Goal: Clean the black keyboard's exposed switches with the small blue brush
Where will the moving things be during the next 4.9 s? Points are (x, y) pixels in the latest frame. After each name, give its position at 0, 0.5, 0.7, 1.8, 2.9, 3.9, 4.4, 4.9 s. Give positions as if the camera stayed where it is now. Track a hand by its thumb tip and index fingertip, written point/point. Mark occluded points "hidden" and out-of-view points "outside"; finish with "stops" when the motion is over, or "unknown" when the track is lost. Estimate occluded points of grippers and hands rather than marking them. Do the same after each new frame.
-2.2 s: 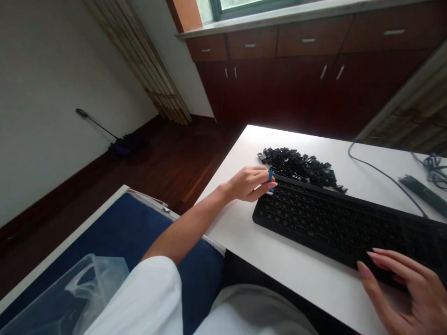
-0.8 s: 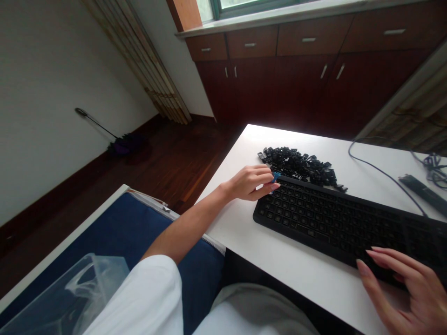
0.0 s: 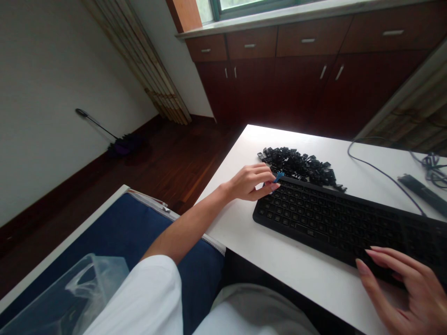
small blue brush with white bristles: (276, 181) (277, 177) (277, 177) (273, 179) (273, 178) (268, 175) stops
left hand: (277, 189)/(270, 189) (276, 185)/(283, 163) (276, 185)/(281, 158) (274, 180)/(278, 163) (275, 180)/(276, 159) (270, 177)/(271, 158) (269, 175)/(268, 159) (267, 175)/(268, 161)

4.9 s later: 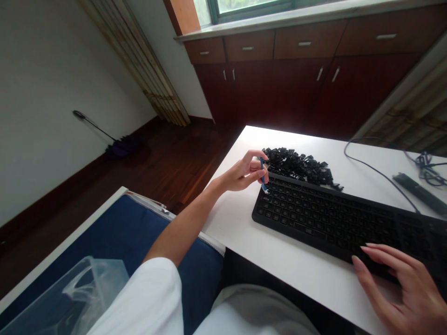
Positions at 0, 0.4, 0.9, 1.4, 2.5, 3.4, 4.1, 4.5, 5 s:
small blue brush with white bristles: (263, 175) (263, 176) (266, 175) (267, 174) (275, 170) (290, 175) (284, 183) (283, 184) (287, 179)
left hand: (265, 175)/(267, 162) (264, 177)/(267, 165) (269, 172)/(273, 155) (269, 171)/(273, 151) (273, 175)/(273, 169) (270, 181)/(277, 192) (269, 191)/(271, 190) (269, 195)/(272, 195) (266, 190)/(273, 191)
right hand: (357, 271)/(367, 252) (358, 271)/(367, 252) (357, 272)/(368, 252) (357, 272)/(368, 251) (271, 187)/(272, 178) (279, 182)/(279, 176) (274, 186)/(274, 182) (275, 189)/(273, 185) (276, 186)/(277, 179)

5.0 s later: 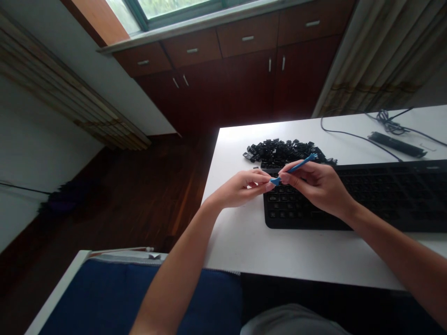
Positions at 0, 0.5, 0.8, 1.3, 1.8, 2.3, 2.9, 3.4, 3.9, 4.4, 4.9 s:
small blue brush with white bristles: (292, 170) (298, 165) (291, 171) (289, 176) (288, 175) (293, 171) (291, 174) (289, 175) (288, 179) (288, 178) (287, 183)
left hand: (274, 190)/(280, 188) (271, 183)/(276, 179) (273, 187)/(274, 184) (273, 189)/(275, 190) (270, 189)/(270, 187) (269, 184)/(274, 186) (273, 188)/(274, 187) (271, 189)/(274, 189) (270, 190)/(273, 191) stops
right hand: (284, 182)/(280, 174) (288, 176)/(284, 168) (283, 180)/(280, 175) (283, 184)/(279, 179) (281, 184)/(276, 180) (286, 181)/(281, 174) (284, 182)/(280, 179) (283, 184)/(279, 179) (283, 187)/(279, 183) (285, 185)/(280, 181) (284, 188)/(278, 186)

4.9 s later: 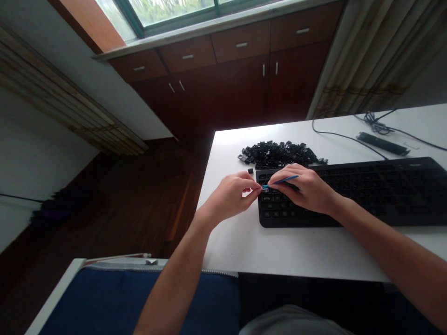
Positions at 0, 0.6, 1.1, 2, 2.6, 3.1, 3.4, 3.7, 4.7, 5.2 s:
small blue brush with white bristles: (279, 182) (279, 181) (279, 179) (280, 181) (280, 180) (279, 179) (280, 179) (280, 179) (266, 179) (266, 179)
left hand: (260, 192)/(264, 193) (259, 191)/(263, 192) (261, 192)/(263, 193) (264, 190)/(267, 192) (264, 190)/(267, 191) (266, 190)/(267, 192) (265, 191)/(268, 191) (265, 190)/(268, 191) (259, 180)/(266, 167) (269, 177)/(269, 175)
right hand: (276, 187)/(271, 186) (276, 187)/(270, 185) (275, 187)/(271, 184) (277, 187)/(274, 185) (278, 187)/(274, 185) (277, 185)/(273, 181) (276, 185)/(274, 182) (277, 185)/(274, 183) (266, 185)/(266, 185) (299, 179)/(293, 165)

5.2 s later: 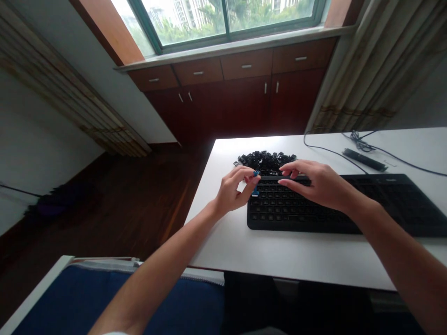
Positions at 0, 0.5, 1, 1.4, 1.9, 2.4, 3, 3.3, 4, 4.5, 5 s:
small blue brush with white bristles: (256, 183) (254, 180) (252, 180) (248, 184) (244, 185) (241, 184) (249, 181) (255, 180) (253, 175) (251, 172) (251, 169)
left hand: (258, 181)/(258, 179) (256, 178)/(249, 183) (257, 180)/(253, 185) (248, 182)/(247, 186) (240, 178)/(242, 186) (238, 176)/(239, 186) (251, 182)/(248, 187) (258, 186)/(252, 190) (256, 180)/(254, 183) (255, 178)/(254, 179) (256, 174)/(258, 170)
right hand: (284, 185)/(281, 172) (329, 170)/(326, 167) (319, 188)/(312, 186) (328, 192)/(320, 187) (327, 195)/(320, 191) (327, 197)/(318, 193) (326, 197)/(318, 192) (326, 197)/(319, 192) (324, 201)/(316, 196) stops

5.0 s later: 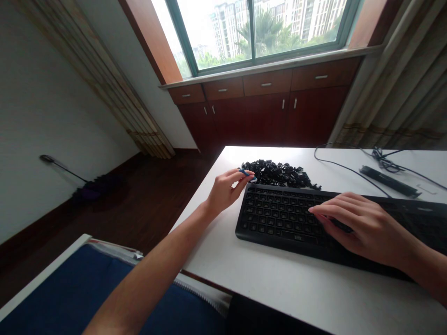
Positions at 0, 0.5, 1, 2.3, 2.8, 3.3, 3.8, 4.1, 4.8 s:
small blue brush with white bristles: (248, 175) (243, 185) (247, 192) (242, 193) (248, 187) (252, 193) (251, 194) (255, 201) (253, 196)
left hand: (251, 181)/(255, 177) (248, 188)/(249, 189) (251, 195)/(253, 197) (246, 196)/(247, 200) (252, 191)/(249, 197) (256, 196)/(251, 202) (257, 198)/(256, 204) (260, 205)/(254, 213) (258, 202)/(248, 208)

